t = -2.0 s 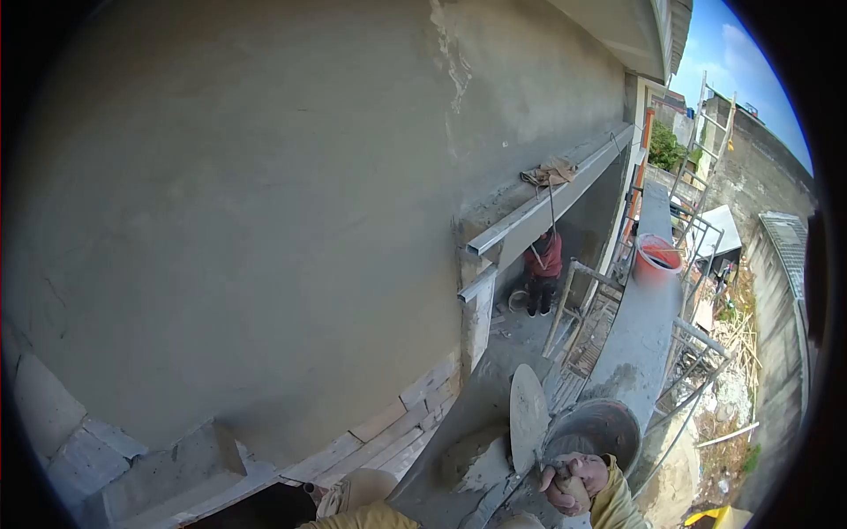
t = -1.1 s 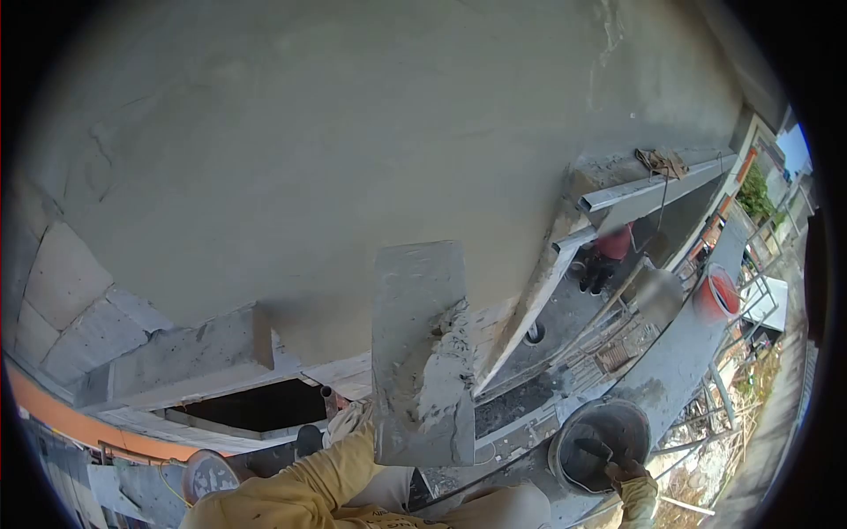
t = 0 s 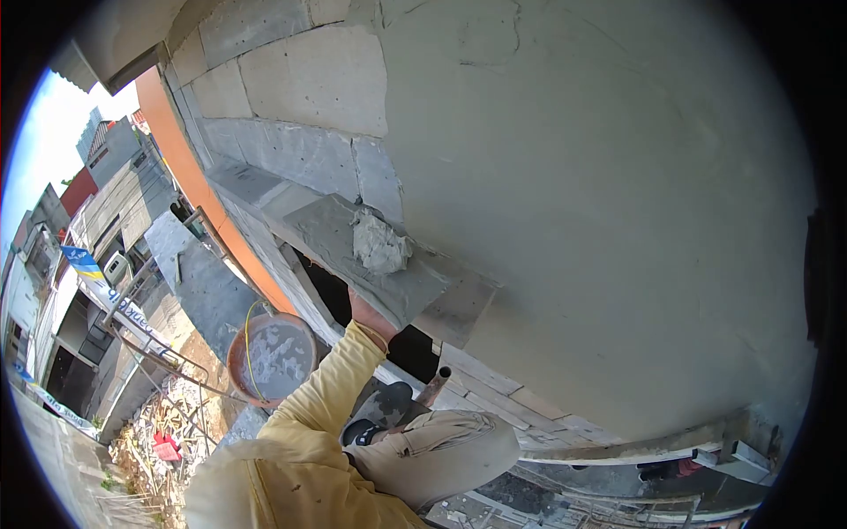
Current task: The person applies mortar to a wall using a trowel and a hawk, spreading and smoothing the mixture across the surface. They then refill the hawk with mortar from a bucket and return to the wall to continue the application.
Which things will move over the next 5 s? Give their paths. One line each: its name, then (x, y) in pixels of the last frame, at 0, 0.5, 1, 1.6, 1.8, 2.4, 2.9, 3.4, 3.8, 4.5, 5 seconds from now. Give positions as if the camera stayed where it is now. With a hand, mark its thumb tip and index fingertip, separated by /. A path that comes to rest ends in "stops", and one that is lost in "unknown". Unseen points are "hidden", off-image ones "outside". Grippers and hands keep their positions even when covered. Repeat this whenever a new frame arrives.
rectangular steel plastering trowel: (367, 258) (354, 219) (363, 209) (367, 142) (346, 89) (388, 219) (373, 165) outside (362, 67) (422, 201) (385, 157)
left hand: (363, 270)/(390, 248) (326, 212)/(340, 226) (345, 214)/(352, 206) (345, 147)/(348, 154) (322, 102)/(326, 112) (367, 221)/(374, 228) (357, 171)/(357, 178) outside (346, 57)/(329, 75) (408, 211)/(402, 214) (370, 165)/(377, 166)
right hand: (609, 490)/(613, 493) (606, 485)/(611, 486) (598, 492)/(603, 493) (580, 498)/(585, 499) (580, 500)/(585, 500) (578, 504)/(584, 503) (571, 482)/(577, 481) (571, 479)/(578, 477) (568, 490)/(575, 488) (590, 495)/(599, 491) (582, 493)/(590, 489)

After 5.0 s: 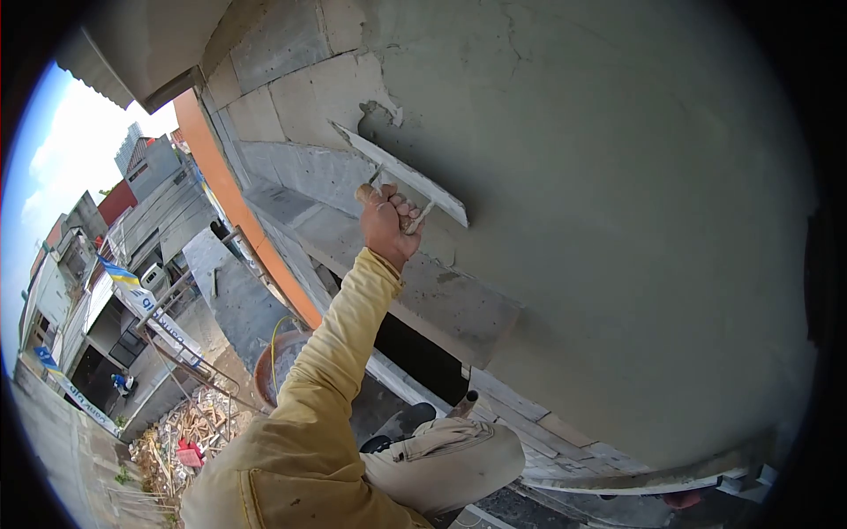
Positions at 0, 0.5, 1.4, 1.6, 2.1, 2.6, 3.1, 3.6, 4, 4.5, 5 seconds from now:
rectangular steel plastering trowel: (401, 177) (449, 1) (458, 190) (405, 186) (403, 39) outside outside (333, 9) (421, 4) (739, 168) (443, 122)
left hand: (387, 186)/(393, 186) outside (434, 210)/(431, 208) (387, 197)/(394, 194) (357, 44)/(378, 43) outside outside (317, 12)/(316, 17) (395, 3)/(394, 7) (698, 142)/(671, 126) (437, 142)/(427, 145)
right hand: (599, 524)/(609, 520) (585, 524)/(596, 520) (607, 463)/(619, 458) (612, 452)/(625, 446) (608, 474)/(621, 468) (617, 461)/(631, 455) (609, 469)/(623, 462) (608, 472)/(624, 465) (599, 480)/(615, 473) (605, 508)/(623, 500) (599, 514)/(617, 506)

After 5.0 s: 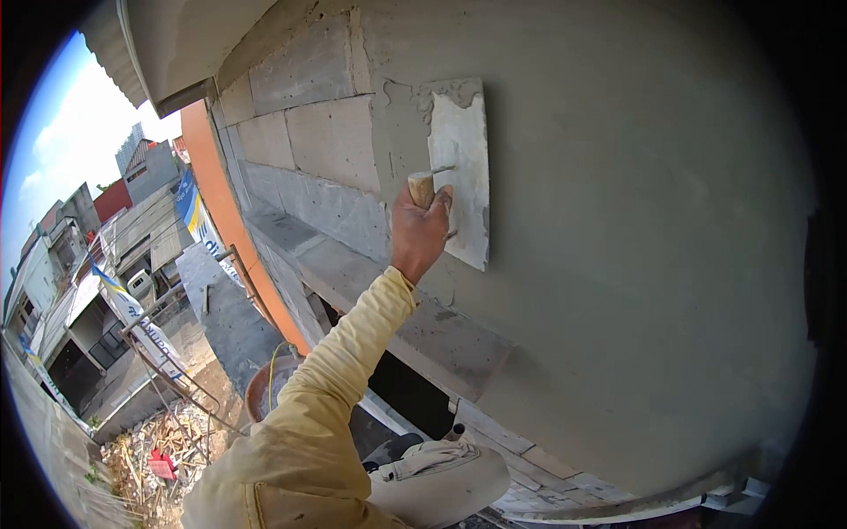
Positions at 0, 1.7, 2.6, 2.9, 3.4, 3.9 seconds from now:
rectangular steel plastering trowel: (458, 175) (390, 192) (411, 215) (437, 119) (460, 315) (457, 300)
left hand: (450, 192)/(442, 194) (375, 220)/(370, 235) (392, 218)/(393, 223) (387, 101)/(394, 105) (446, 315)/(448, 327) (446, 304)/(449, 310)
right hand: outside/(602, 528) outside outside outside outside outside

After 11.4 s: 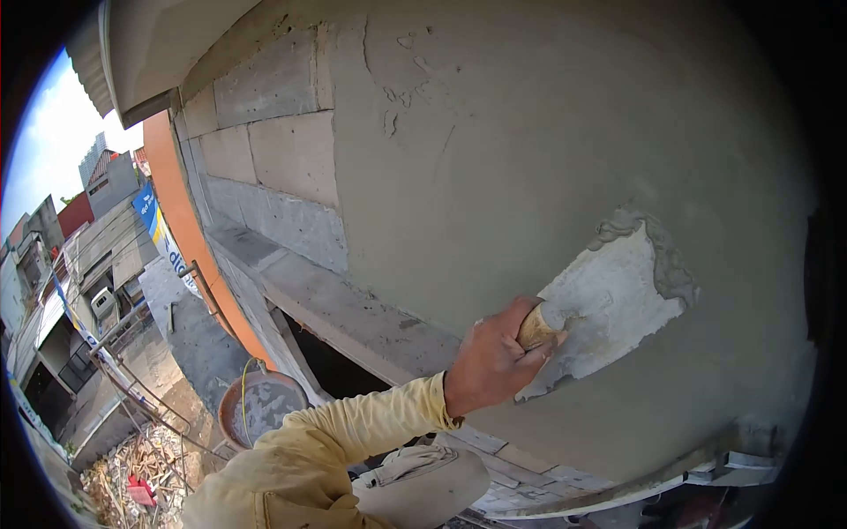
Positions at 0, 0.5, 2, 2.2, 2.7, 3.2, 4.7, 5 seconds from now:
rectangular steel plastering trowel: (602, 304) (631, 441) (614, 517) (614, 514) (617, 518) (590, 495) (388, 247) (397, 139)
left hand: (566, 356)/(551, 337) (602, 481)/(603, 461) (363, 309)/(364, 309) (370, 309)/(370, 310) (381, 318)/(382, 321) (388, 325)/(358, 350) (373, 335)/(350, 353) (374, 335)/(349, 354)
right hand: outside/(583, 516) (594, 492)/(596, 472) outside outside outside (548, 525)/(555, 519) (363, 284)/(379, 271) (369, 193)/(387, 174)

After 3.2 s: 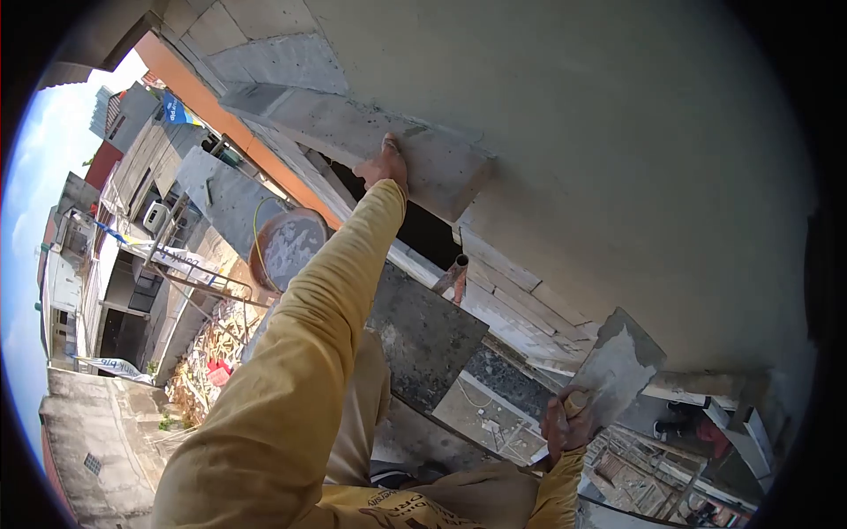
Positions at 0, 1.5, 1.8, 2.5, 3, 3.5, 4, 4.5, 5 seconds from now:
rectangular steel plastering trowel: (606, 376) (371, 52) outside hidden hidden outside hidden hidden outside
left hand: (388, 135)/(363, 167) (373, 148)/(356, 171) (374, 148)/(355, 173) stops
right hand: (552, 398)/(562, 393) (349, 95)/(365, 78) (316, 1)/outside unknown

